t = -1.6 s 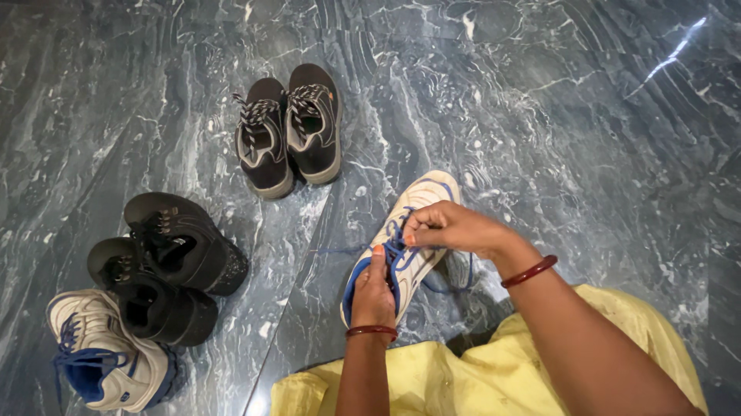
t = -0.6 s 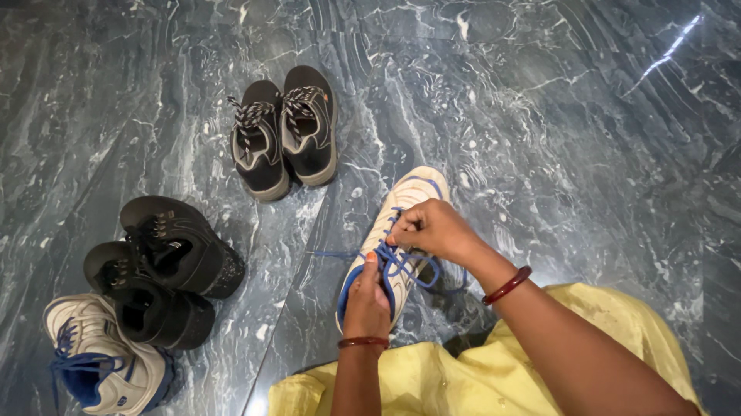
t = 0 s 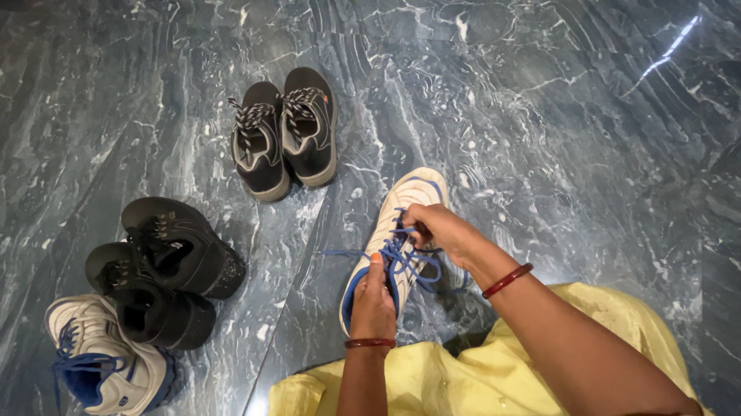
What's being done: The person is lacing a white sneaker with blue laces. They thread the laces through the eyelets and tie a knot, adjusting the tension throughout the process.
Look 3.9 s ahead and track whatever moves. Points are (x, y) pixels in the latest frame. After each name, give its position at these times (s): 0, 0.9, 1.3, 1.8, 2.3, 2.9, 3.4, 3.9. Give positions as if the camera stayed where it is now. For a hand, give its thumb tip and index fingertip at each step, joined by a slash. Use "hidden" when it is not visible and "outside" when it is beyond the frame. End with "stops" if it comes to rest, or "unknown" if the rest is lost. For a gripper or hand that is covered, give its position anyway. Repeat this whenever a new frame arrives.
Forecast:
blue shoelace: (403, 248) (402, 248) (418, 255) (419, 245) (406, 238) (403, 229) (408, 226) (413, 220)
left hand: (378, 268)/(384, 265) (387, 267)/(400, 269) (417, 273)/(424, 289) (409, 262)/(420, 262) (392, 255)/(404, 258) (392, 266)/(398, 253) (395, 252)/(403, 252) (398, 269)/(402, 256)
right hand: (408, 215)/(410, 228) (411, 215)/(407, 220) (412, 218)/(424, 237) (414, 232)/(412, 220) (402, 207)/(405, 203) (409, 194)/(408, 196) (410, 213)/(403, 199) (410, 181)/(421, 179)

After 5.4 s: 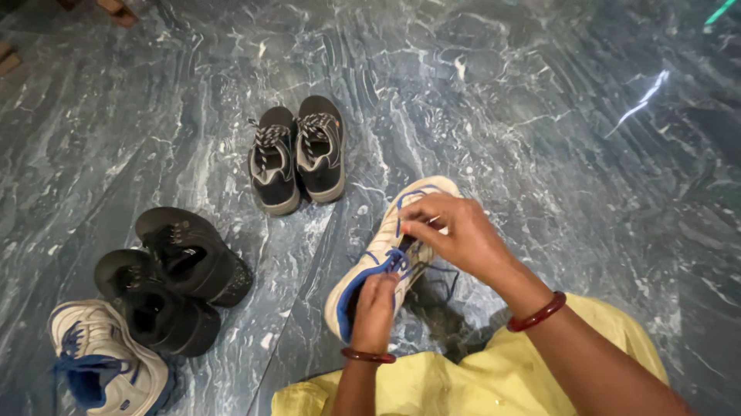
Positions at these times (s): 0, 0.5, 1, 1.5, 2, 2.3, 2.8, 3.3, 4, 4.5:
white sneaker with blue trim: (388, 257) (397, 266) (395, 275) (396, 276) (392, 274) (386, 278) (383, 265) (396, 266) (363, 258) (357, 251)
blue shoelace: (399, 240) (381, 280) (387, 295) (403, 281) (402, 244) (388, 281) (373, 250) (401, 238) (369, 269) (359, 304)
left hand: (393, 273)/(405, 265) (396, 306)/(392, 272) (397, 308)/(396, 281) (399, 308)/(396, 280) (393, 309)/(386, 279) (390, 309)/(384, 281) (385, 298)/(373, 268) (390, 307)/(381, 267) (377, 307)/(374, 281) (369, 312)/(370, 303)
right hand: (407, 232)/(404, 220) (373, 253)/(381, 245) (371, 291)/(373, 281) (388, 251)/(382, 232) (395, 177)/(401, 176) (392, 265)/(363, 251) (365, 201)/(369, 197) (444, 75)/(449, 80) (368, 287)/(378, 281) (370, 309)/(366, 318)

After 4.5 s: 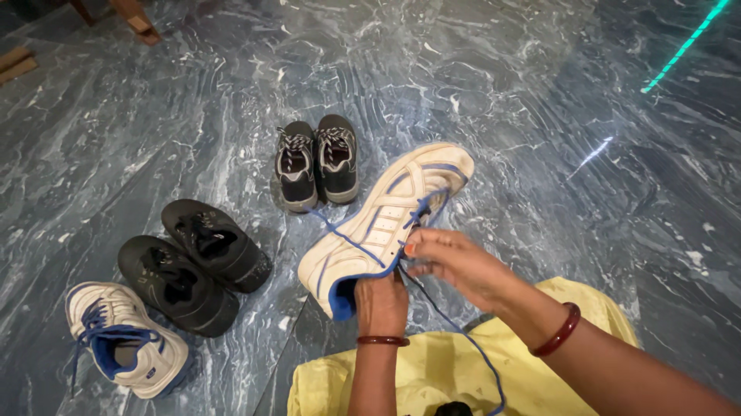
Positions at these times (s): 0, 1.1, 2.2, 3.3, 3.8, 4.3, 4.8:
white sneaker with blue trim: (384, 225) (372, 233) (403, 245) (401, 249) stops
blue shoelace: (405, 245) (398, 227) (403, 246) (436, 197) (457, 213) (470, 212) (423, 223)
left hand: (392, 277)/(393, 270) (379, 269)/(376, 261) (405, 277)/(405, 255) (408, 273)/(394, 255) (399, 256)/(394, 247) (390, 250)/(396, 252) (382, 251)/(391, 249)
right hand: (414, 248)/(409, 257) (435, 222)/(423, 234) (407, 240)/(407, 233) (551, 85)/(548, 86) (666, 120)/(655, 123) (628, 142)/(620, 139) (430, 236)/(430, 233)

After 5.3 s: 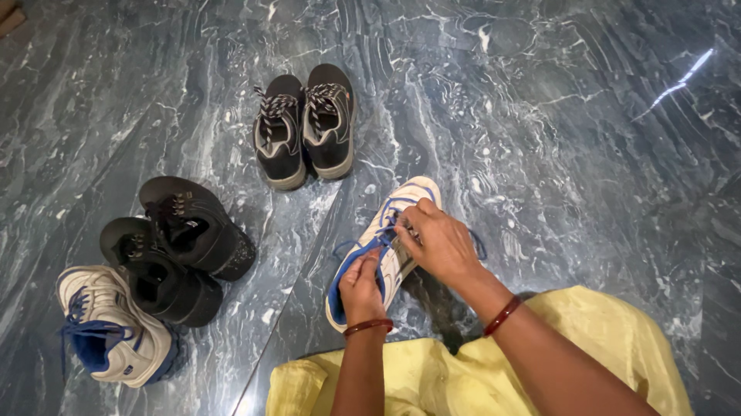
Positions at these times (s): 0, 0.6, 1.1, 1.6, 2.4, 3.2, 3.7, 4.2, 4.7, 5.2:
blue shoelace: (393, 229) (415, 228) (398, 248) (396, 247) (396, 240) (407, 235) (401, 234) (410, 246) (411, 249) (416, 246)
left hand: (371, 256)/(379, 247) (379, 262)/(386, 250) (369, 267)/(376, 256) (394, 266)/(386, 253) (391, 271)/(389, 249) (368, 265)/(393, 257) (401, 263)/(401, 253) (400, 271)/(403, 283) (408, 269)/(409, 263) (404, 265)/(405, 270)
right hand: (398, 230)/(406, 225) (425, 227)/(429, 237) (408, 295)/(417, 290) (412, 300)/(416, 290) (404, 247)/(405, 241) (361, 266)/(368, 258) (418, 223)/(416, 220) (417, 221)/(419, 241) (425, 236)/(426, 239) (421, 228)/(421, 240)

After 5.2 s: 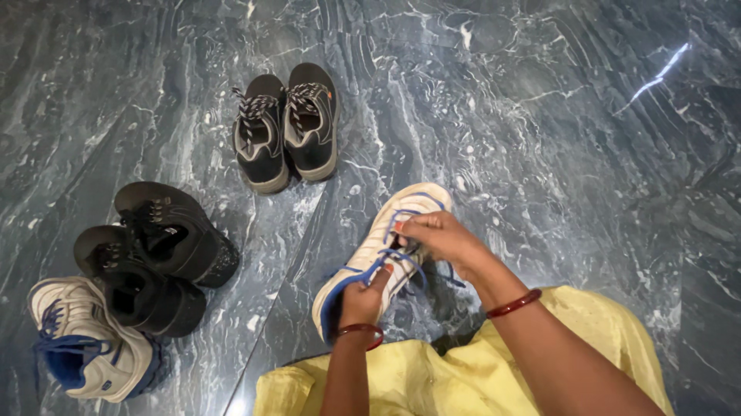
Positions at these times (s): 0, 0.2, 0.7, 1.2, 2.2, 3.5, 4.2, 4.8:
left hand: (389, 268)/(390, 273) (379, 267)/(380, 253) (388, 269)/(387, 258) (390, 269)/(390, 254) (394, 269)/(393, 254) (392, 269)/(393, 257) (387, 267)/(385, 250) (385, 270)/(385, 272)
right hand: (404, 230)/(405, 242) (414, 233)/(410, 226) (393, 239)/(396, 240) (395, 249)/(396, 246) (393, 247)/(395, 246) (407, 212)/(416, 208) (409, 230)/(407, 235) (407, 224)/(422, 235)

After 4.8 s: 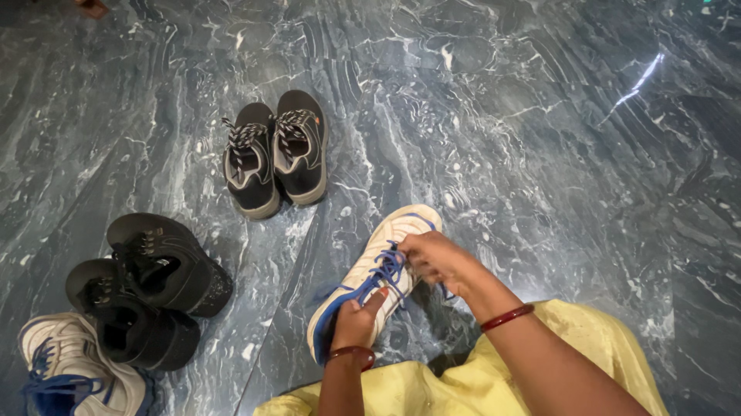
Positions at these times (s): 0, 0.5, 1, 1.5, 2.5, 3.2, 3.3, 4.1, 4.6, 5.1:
blue shoelace: (390, 265) (389, 260) (376, 254) (384, 254) (381, 256) (390, 263) (390, 257) (402, 243) (395, 252) (392, 252)
left hand: (383, 290)/(383, 292) (385, 290)/(387, 284) (372, 282)/(369, 275) (385, 283)/(383, 269) (380, 284)/(375, 274) (390, 289)/(382, 293) (390, 288)/(384, 296) (393, 290)/(389, 307) (389, 290)/(387, 301) (369, 285)/(381, 274)
right hand: (403, 244)/(417, 255) (402, 237)/(408, 256) (416, 261)/(406, 262) (386, 241)/(399, 253) (397, 252)/(400, 245) (416, 222)/(424, 209) (410, 216)/(412, 201) (424, 182)/(430, 181) (408, 203)/(412, 189) (332, 282)/(345, 280)

